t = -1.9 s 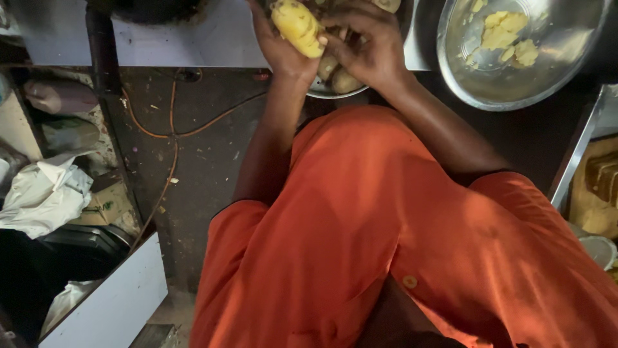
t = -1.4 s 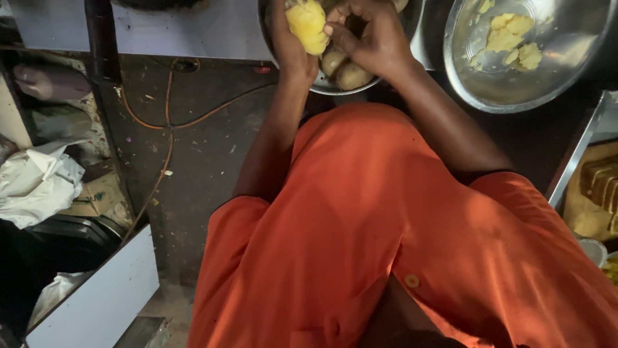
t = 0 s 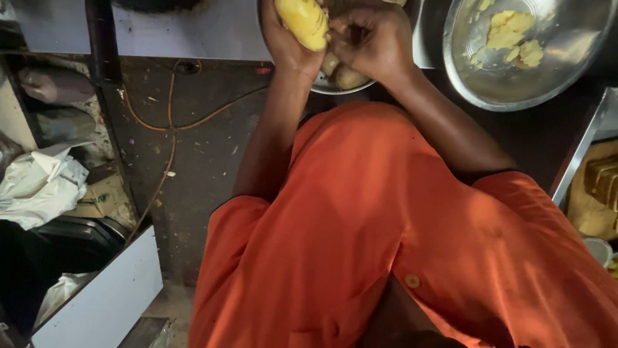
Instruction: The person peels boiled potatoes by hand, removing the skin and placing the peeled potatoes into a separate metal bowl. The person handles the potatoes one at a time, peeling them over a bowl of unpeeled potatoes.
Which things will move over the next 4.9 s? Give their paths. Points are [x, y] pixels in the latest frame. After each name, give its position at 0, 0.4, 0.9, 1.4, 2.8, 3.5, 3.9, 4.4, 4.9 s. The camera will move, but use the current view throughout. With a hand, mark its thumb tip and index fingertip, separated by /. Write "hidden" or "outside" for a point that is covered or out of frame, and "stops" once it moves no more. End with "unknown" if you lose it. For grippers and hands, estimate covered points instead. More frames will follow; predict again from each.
large oblong boiled potato: [302, 21] [305, 25] [316, 11] [338, 4] [344, 4] outside outside outside [454, 34]
left hand: outside outside [268, 1]/outside [292, 9]/outside [330, 21]/outside [330, 12]/outside [301, 5]/outside outside [466, 30]/[470, 21]
right hand: [332, 37]/[336, 23] [347, 27]/[356, 16] [354, 22]/[359, 5] [345, 20]/outside outside/[344, 17] outside/[336, 20] [349, 6]/[351, 6] [364, 9]/outside [499, 66]/[499, 66]

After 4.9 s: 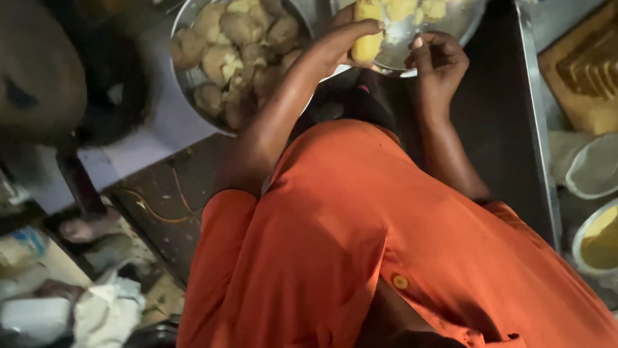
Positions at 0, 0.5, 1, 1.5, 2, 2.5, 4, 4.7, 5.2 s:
large oblong boiled potato: [367, 29] [341, 7] outside outside outside outside outside outside outside
left hand: [374, 23]/[375, 11] outside outside [252, 8]/outside [238, 16]/outside [253, 7]/outside [284, 2]/outside [281, 4]/outside [286, 1]/outside
right hand: [416, 41]/[416, 41] [400, 29]/[403, 24] outside [324, 0]/outside outside outside outside outside [321, 3]/outside

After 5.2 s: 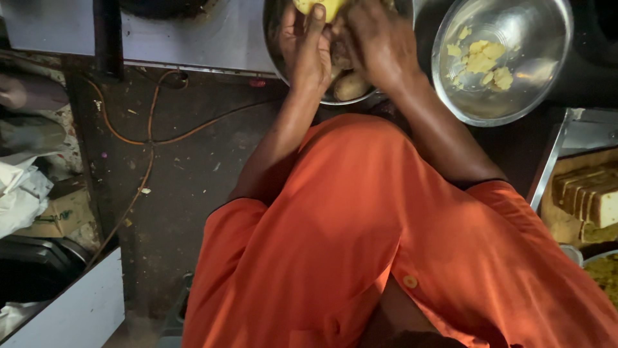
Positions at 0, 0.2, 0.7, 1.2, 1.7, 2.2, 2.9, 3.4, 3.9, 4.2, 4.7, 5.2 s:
large oblong boiled potato: [319, 6] [320, 4] [316, 5] [308, 3] [302, 21] [309, 34] [306, 39] [359, 29] [583, 88] stops
left hand: [319, 12]/outside [306, 5]/outside [305, 7]/outside [301, 11]/outside [263, 20]/outside [296, 29]/[325, 4] [287, 26]/[324, 4] [326, 3]/[379, 9] [426, 31]/[447, 25] [362, 47]/[366, 25] [363, 81]/[356, 66] [375, 90]/[369, 73]
right hand: [346, 33]/[350, 24] [346, 59]/[348, 48] [343, 21]/[348, 12] [332, 45]/[333, 31] [352, 38]/[359, 32] [336, 35]/[334, 25] [349, 9]/[354, 14] [488, 54]/[482, 53] [575, 130]/[572, 122] [549, 95]/[545, 91] unknown

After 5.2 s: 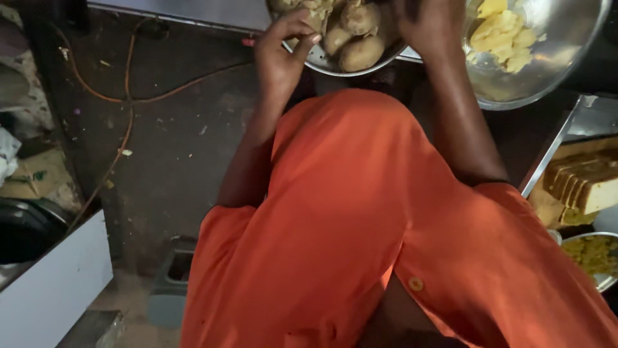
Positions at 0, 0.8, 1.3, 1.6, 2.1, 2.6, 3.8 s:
smaller oval boiled potato: [358, 17] [360, 15] [356, 19] [370, 1] [362, 0] [365, 3] outside
left hand: [316, 33]/[307, 11] [363, 27]/[348, 4] [363, 34]/[348, 1] [360, 21]/outside [355, 23]/outside [368, 29]/outside outside
right hand: [393, 4]/outside [355, 33]/outside [354, 40]/outside [371, 26]/outside [384, 26]/outside [393, 7]/outside outside

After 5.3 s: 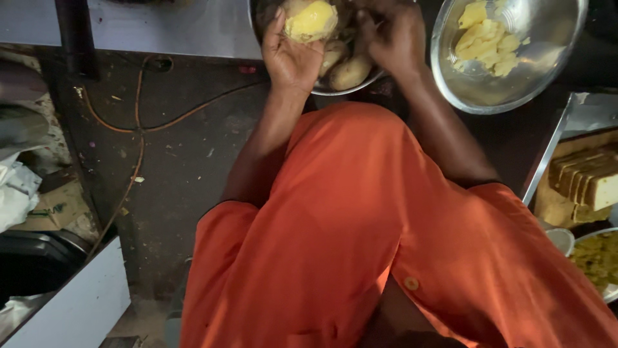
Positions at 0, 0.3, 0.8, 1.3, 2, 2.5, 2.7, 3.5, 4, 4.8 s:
smaller oval boiled potato: [310, 19] [312, 18] [313, 23] [315, 22] [321, 38] [331, 34] [328, 22] [322, 13] [319, 15] [332, 35]
left hand: [276, 17]/outside [283, 19]/[294, 4] [278, 20]/[293, 5] [280, 11]/[300, 1] [309, 14]/outside [314, 13]/[300, 7] [300, 8]/outside [305, 11]/outside [280, 6]/outside [312, 4]/[326, 10]
right hand: [363, 17]/[362, 5] [339, 24]/[345, 7] [356, 11]/[361, 7] [374, 13]/[369, 3] [328, 29]/[332, 16] [341, 9]/[349, 6] outside [338, 17]/[342, 9] outside [361, 43]/[361, 33]

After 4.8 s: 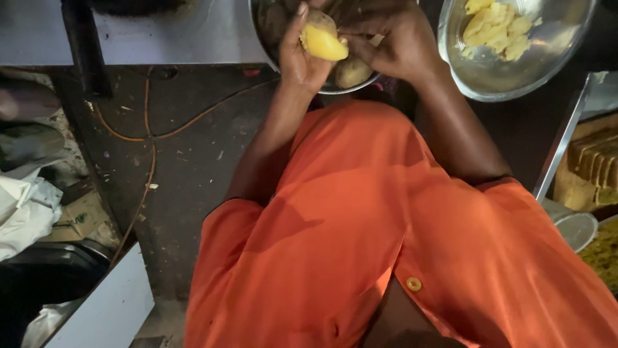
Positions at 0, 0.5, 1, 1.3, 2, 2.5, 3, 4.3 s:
smaller oval boiled potato: [323, 38] [326, 42] [335, 41] [335, 26] [347, 31] [330, 28] outside outside
left hand: [299, 10]/[313, 14] [314, 11]/[329, 9] [318, 15]/outside outside outside/[347, 5] outside outside outside
right hand: [350, 41]/[348, 31] [353, 39]/[353, 32] outside [374, 7]/outside [368, 16]/[369, 8] outside [343, 27]/outside outside

